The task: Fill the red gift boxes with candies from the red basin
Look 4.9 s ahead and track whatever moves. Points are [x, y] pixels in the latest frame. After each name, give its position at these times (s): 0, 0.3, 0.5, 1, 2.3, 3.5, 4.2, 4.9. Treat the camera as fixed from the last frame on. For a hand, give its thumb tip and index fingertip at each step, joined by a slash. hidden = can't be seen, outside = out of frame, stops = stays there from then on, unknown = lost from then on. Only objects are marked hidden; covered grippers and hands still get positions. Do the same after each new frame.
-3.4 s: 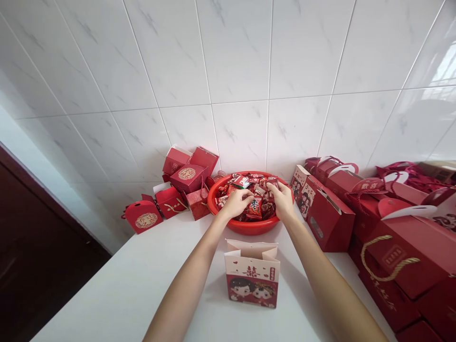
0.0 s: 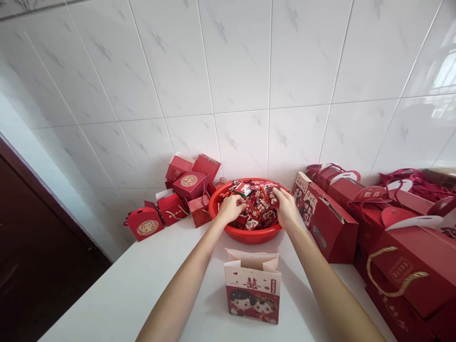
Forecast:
red and cream gift box with cartoon couple: [253, 290] [253, 290] [253, 290] [253, 290] [253, 290] [253, 290] [253, 290] [254, 275]
bunch of red wrapped candies: [271, 195] [269, 195] [266, 195] [280, 193] [288, 190] [283, 193] [282, 182] [278, 188]
left hand: [245, 204]/[245, 206] [252, 195]/[247, 193] [254, 193]/[249, 193] [262, 220]/[271, 218] [261, 196]/[263, 185] [248, 210]/[254, 208] [241, 257]/[249, 249] [244, 242]/[254, 248]

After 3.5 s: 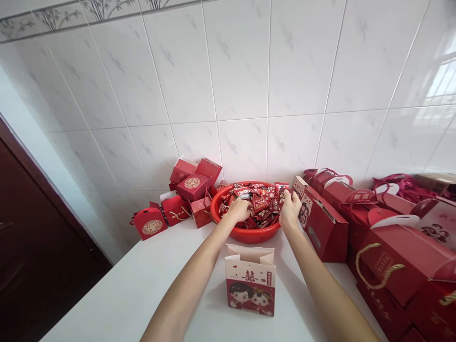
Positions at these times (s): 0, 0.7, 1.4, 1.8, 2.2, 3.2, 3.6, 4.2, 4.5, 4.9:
red and cream gift box with cartoon couple: [251, 284] [251, 284] [253, 270] [254, 267] [253, 265] stops
bunch of red wrapped candies: [280, 196] [278, 185] [272, 188] [256, 206] [245, 223] hidden hidden hidden hidden hidden
left hand: [247, 211]/[253, 210] [240, 248]/[248, 241] [243, 238]/[252, 244] [248, 248]/[250, 236] [249, 253]/[251, 235] [248, 250]/[254, 228] [241, 242]/[255, 217] [243, 251]/[243, 244] [247, 248]/[245, 247] [249, 252]/[240, 249]
right hand: [285, 189]/[286, 197] [285, 178]/[287, 185] [283, 179]/[279, 184] [260, 199]/[279, 213] [248, 224]/[260, 234] [251, 223]/[249, 228] [254, 221]/[251, 224] [260, 234]/[263, 239] [259, 236]/[265, 241] [261, 243]/[271, 247]

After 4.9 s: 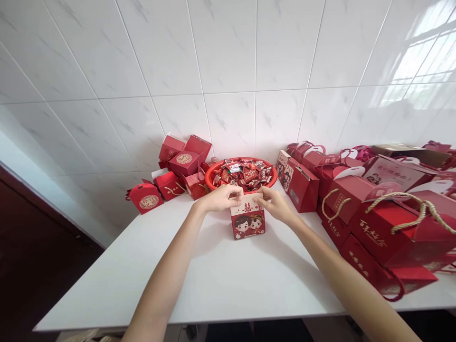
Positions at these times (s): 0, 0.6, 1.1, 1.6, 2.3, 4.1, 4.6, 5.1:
red and cream gift box with cartoon couple: [248, 217] [289, 225] [342, 198] [405, 167] [314, 206] [318, 209] stops
small red gift box with gold emblem and cord handle: [145, 198] [145, 198] [145, 198] [145, 198] [145, 198] [145, 198] [149, 197] [181, 210]
left hand: [244, 204]/[237, 203] [224, 196]/[233, 192] [230, 204]/[237, 200] [235, 210]/[239, 207] [235, 214]/[240, 211] [143, 187]/[137, 183] [150, 193]/[144, 192] [181, 195]/[180, 198]
right hand: [253, 197]/[260, 201] [338, 213]/[331, 211] unknown

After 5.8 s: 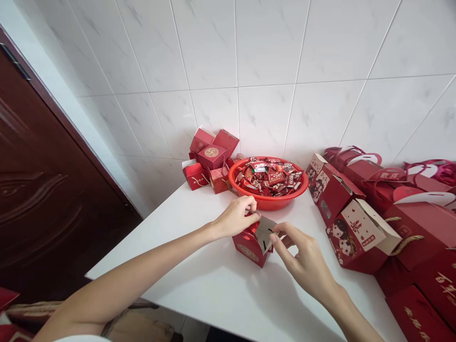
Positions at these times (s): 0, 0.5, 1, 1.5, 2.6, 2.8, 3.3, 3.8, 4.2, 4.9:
small red gift box with gold emblem and cord handle: [254, 239] [257, 238] [258, 235] [259, 229] [264, 228] stops
bunch of red and gold wrapped candies: hidden hidden hidden hidden hidden hidden hidden [260, 178] [266, 173] [275, 172]
left hand: [260, 215]/[255, 214] [258, 234]/[270, 224] [243, 220]/[267, 206] [249, 228]/[255, 202] [243, 225]/[256, 201] [249, 196]/[253, 186] [245, 189]/[253, 183] [262, 178]/[257, 176] [263, 171]/[264, 167] [250, 166]/[250, 157]
right hand: [273, 235]/[271, 238] [283, 242]/[270, 226] [287, 236]/[273, 222] [280, 226]/[274, 215] [288, 203]/[281, 205] [294, 192]/[289, 196] [275, 170]/[274, 173] [270, 171]/[271, 171] [269, 172]/[272, 168] [278, 166]/[285, 171]

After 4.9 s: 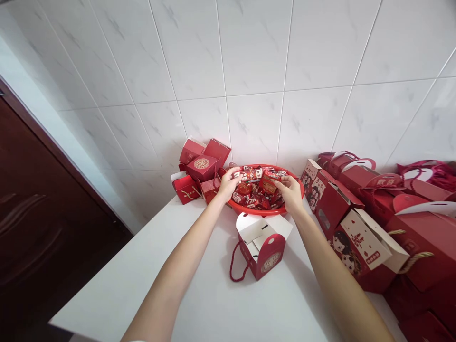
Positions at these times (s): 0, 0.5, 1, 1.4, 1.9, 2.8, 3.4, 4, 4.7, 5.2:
left hand: [243, 179]/[243, 169] [242, 189]/[247, 189] [244, 198]/[247, 198] [249, 187]/[252, 183] [244, 179]/[244, 174] [263, 212]/[268, 205] [260, 187]/[259, 189] [260, 186]/[256, 186] [255, 211]/[262, 215] [261, 215]/[258, 211]
right hand: [272, 179]/[279, 183] [282, 178]/[286, 180] [268, 191]/[270, 185] [266, 197]/[268, 183] [271, 185]/[272, 181] [273, 181]/[276, 183] [271, 179]/[275, 183] [265, 180]/[270, 187] [270, 180]/[275, 185] [270, 179]/[274, 185]

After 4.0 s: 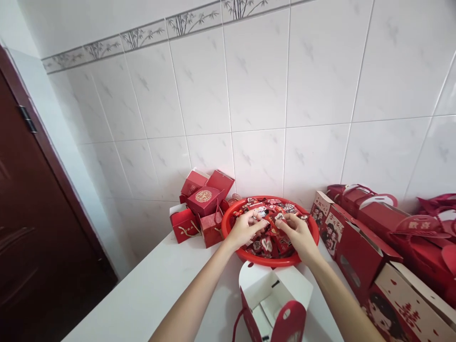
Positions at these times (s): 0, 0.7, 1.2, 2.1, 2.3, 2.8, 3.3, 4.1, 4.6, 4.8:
bunch of red and gold wrapped candies: [278, 230] [281, 226] [282, 230] [283, 229] [283, 230] [286, 230] [284, 232] [286, 229] stops
left hand: [268, 224]/[263, 224] [263, 257]/[272, 262] [270, 263]/[266, 255] [267, 263]/[263, 260] [267, 262]/[265, 257] [271, 232]/[272, 230] [269, 224]/[271, 212] [256, 214]/[264, 217] [249, 223]/[255, 218] [250, 232]/[255, 222]
right hand: [274, 218]/[280, 226] [279, 218]/[286, 225] [280, 217]/[284, 224] [280, 218]/[287, 225] [280, 218]/[287, 225] [286, 214]/[288, 217] [280, 218]/[282, 219] [282, 214]/[288, 215] [290, 210]/[294, 211] [289, 211]/[293, 211]

